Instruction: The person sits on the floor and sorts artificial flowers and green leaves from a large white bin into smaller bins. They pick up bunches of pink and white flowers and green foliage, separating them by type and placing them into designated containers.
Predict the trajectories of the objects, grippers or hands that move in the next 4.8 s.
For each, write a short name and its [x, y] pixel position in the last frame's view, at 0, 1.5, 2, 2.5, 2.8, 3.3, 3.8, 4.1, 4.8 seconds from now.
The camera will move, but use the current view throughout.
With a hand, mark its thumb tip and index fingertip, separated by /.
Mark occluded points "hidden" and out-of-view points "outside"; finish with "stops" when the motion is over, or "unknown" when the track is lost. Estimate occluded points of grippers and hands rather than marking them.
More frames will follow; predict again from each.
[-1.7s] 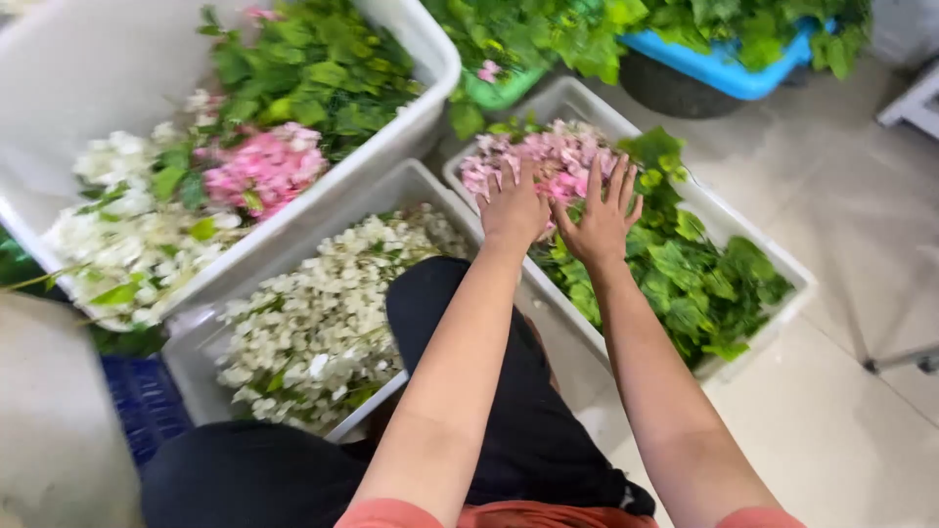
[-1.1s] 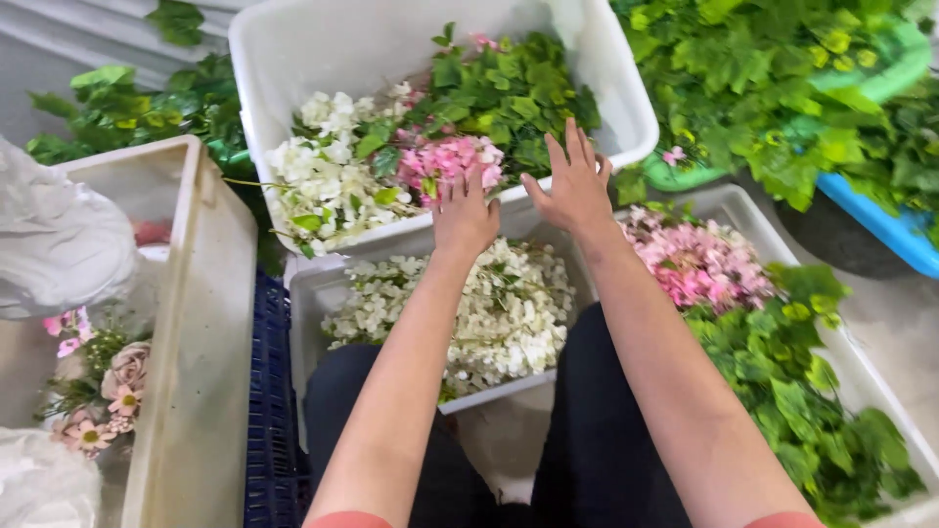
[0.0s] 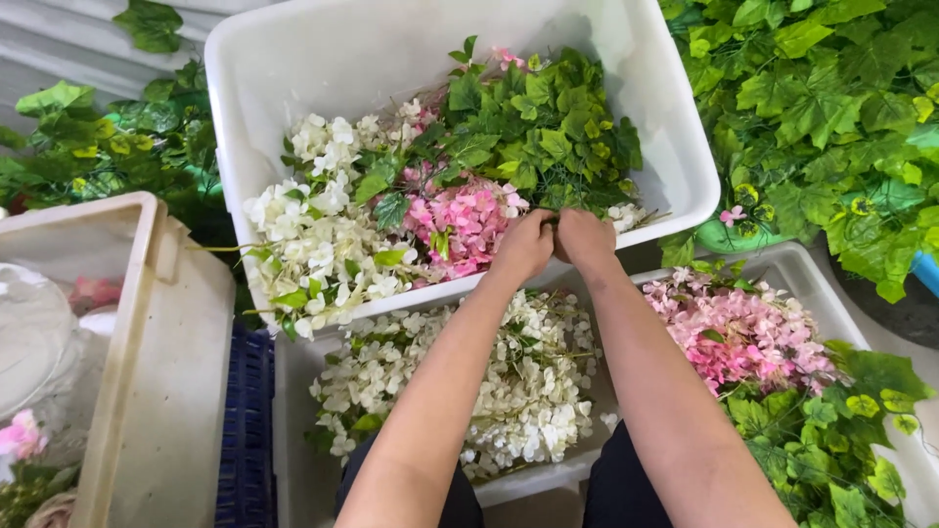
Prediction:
green artificial ivy sprig: [546, 139] [518, 125] [573, 134] [561, 155] [567, 155] [582, 157] [559, 147] [589, 167] [589, 170]
left hand: [553, 231]/[560, 223] [486, 238]/[486, 238] [502, 249]/[503, 242] [505, 259]/[480, 214] [513, 267]/[505, 238] [504, 260]/[485, 225] [456, 236]/[443, 218] [479, 245]/[462, 225] [481, 242]/[464, 221]
right hand: [560, 226]/[562, 234] [537, 254]/[539, 243] [549, 236]/[540, 228] [542, 228]/[544, 226] [536, 238]/[548, 230] [533, 241]/[550, 230] [540, 236]/[530, 230] [567, 218]/[554, 216] [556, 225]/[549, 222]

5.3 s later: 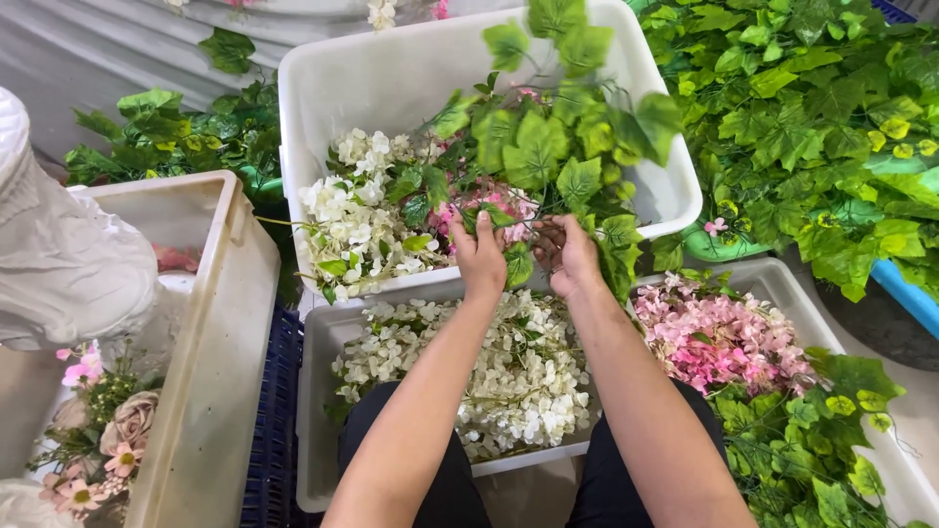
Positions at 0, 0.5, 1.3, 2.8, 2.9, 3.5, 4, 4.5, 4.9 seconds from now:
green artificial ivy sprig: [565, 135] [578, 138] [600, 146] [594, 132] [582, 130] [578, 140] [593, 141] [589, 131] [607, 136]
left hand: [480, 215]/[472, 211] [493, 216]/[488, 215] [504, 217]/[504, 211] [505, 222]/[504, 217] [496, 223]/[498, 220] [500, 225]/[501, 219] [510, 225]/[512, 222] [507, 227]/[504, 221] [497, 223]/[496, 224]
right hand: [555, 222]/[546, 222] [561, 224]/[556, 227] [549, 209]/[547, 214] [551, 207]/[552, 209] [548, 206]/[548, 206] [547, 213]/[546, 213] [549, 212]/[549, 214] [550, 211]/[546, 208] [562, 203]/[561, 205]

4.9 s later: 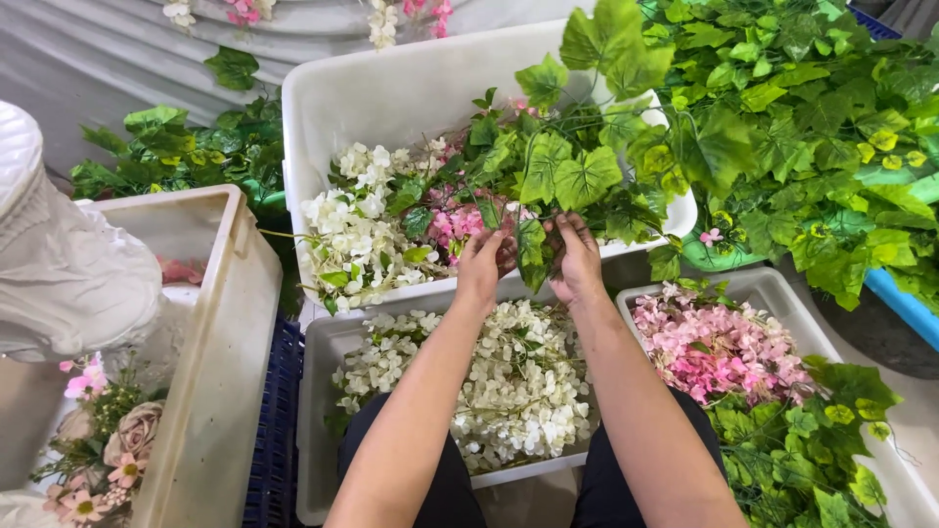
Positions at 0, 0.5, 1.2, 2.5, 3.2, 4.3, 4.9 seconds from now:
green artificial ivy sprig: [602, 150] [591, 156] [488, 152] [540, 178] [524, 190] [530, 201] [533, 186]
left hand: [496, 234]/[495, 235] [489, 233]/[488, 225] [473, 219]/[476, 208] [495, 215]/[503, 219] [480, 215]/[471, 216] [476, 218]/[467, 220] [495, 212]/[507, 219]
right hand: [559, 214]/[558, 216] [529, 232]/[545, 209] [545, 222]/[550, 216] [515, 236]/[508, 243] [512, 249]/[505, 244] [504, 252]/[499, 247] [509, 246]/[508, 242]

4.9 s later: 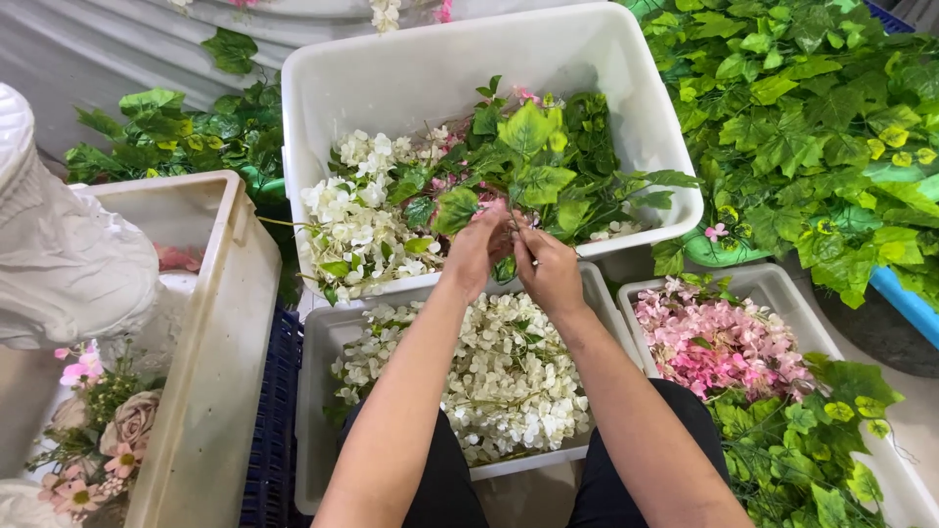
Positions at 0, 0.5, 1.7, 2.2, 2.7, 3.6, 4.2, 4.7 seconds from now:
green artificial ivy sprig: [540, 179] [549, 181] [562, 190] [563, 191] [562, 188] [561, 186] [572, 185] [569, 180]
left hand: [501, 205]/[512, 212] [500, 205]/[501, 211] [529, 223]/[529, 220] [535, 225]/[535, 228] [533, 228]/[535, 228] [526, 225]/[527, 219] [543, 236]/[545, 227] [543, 234]/[539, 228]
right hand: [513, 241]/[513, 236] [503, 236]/[508, 238] [545, 213]/[542, 210] [554, 206]/[553, 209] [549, 210]/[549, 209] [560, 210]/[558, 209] [565, 204]/[561, 206] [550, 204]/[549, 211]

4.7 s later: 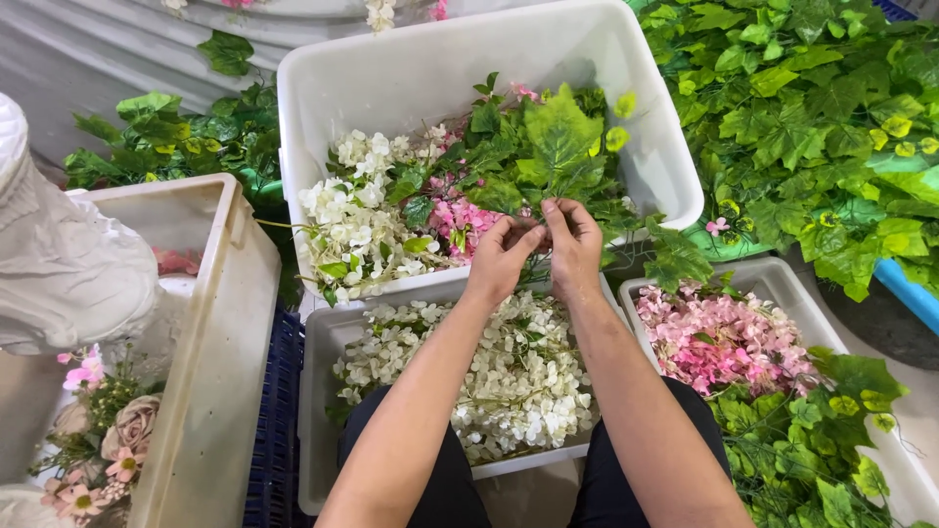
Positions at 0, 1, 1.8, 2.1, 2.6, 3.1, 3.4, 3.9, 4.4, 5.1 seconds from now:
green artificial ivy sprig: [566, 176] [536, 208] [536, 208] [536, 202] [547, 191] [563, 184] [592, 175] [539, 140] [532, 166] [545, 147]
left hand: [541, 230]/[537, 224] [483, 203]/[469, 193] [480, 200]/[473, 192] [476, 203]/[470, 196] [484, 211]/[487, 209] [528, 282]/[529, 277] [510, 233]/[509, 234] [460, 198]/[474, 209] [498, 231]/[490, 218] [483, 224]/[474, 214]
right hand: [548, 200]/[547, 207] [510, 237]/[517, 243] [506, 242]/[512, 245] [514, 233]/[519, 238] [528, 220]/[531, 227] [551, 204]/[547, 210] [588, 203]/[606, 174] [548, 214]/[544, 202] [513, 249]/[503, 213] [535, 226]/[530, 224]

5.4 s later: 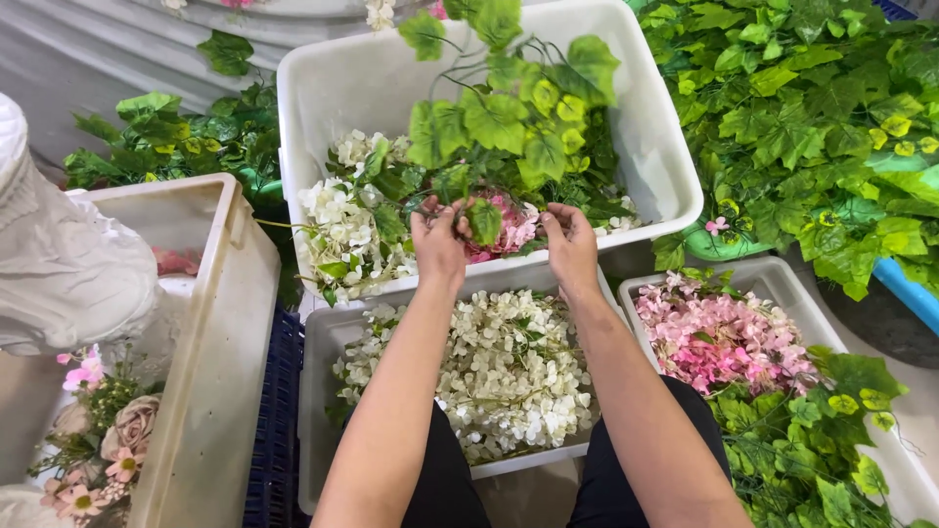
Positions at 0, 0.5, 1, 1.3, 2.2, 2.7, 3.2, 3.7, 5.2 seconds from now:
green artificial ivy sprig: [506, 117] [460, 93] [518, 117] [550, 119] outside outside [839, 508] [839, 510] [883, 518]
left hand: [449, 211]/[434, 201] [421, 205]/[401, 195] [452, 209]/[436, 194] [481, 207]/[454, 186] [822, 368]/[812, 326] [839, 465]/[834, 431] [747, 466]/[733, 442] [743, 477]/[750, 453] [795, 497]/[791, 462]
right hand: [546, 216]/[550, 205] [520, 235]/[522, 219] [541, 223]/[536, 217] [550, 228]/[558, 189] [897, 357]/outside [873, 472]/[928, 465] [796, 495]/[832, 496] [827, 513]/outside [844, 511]/outside

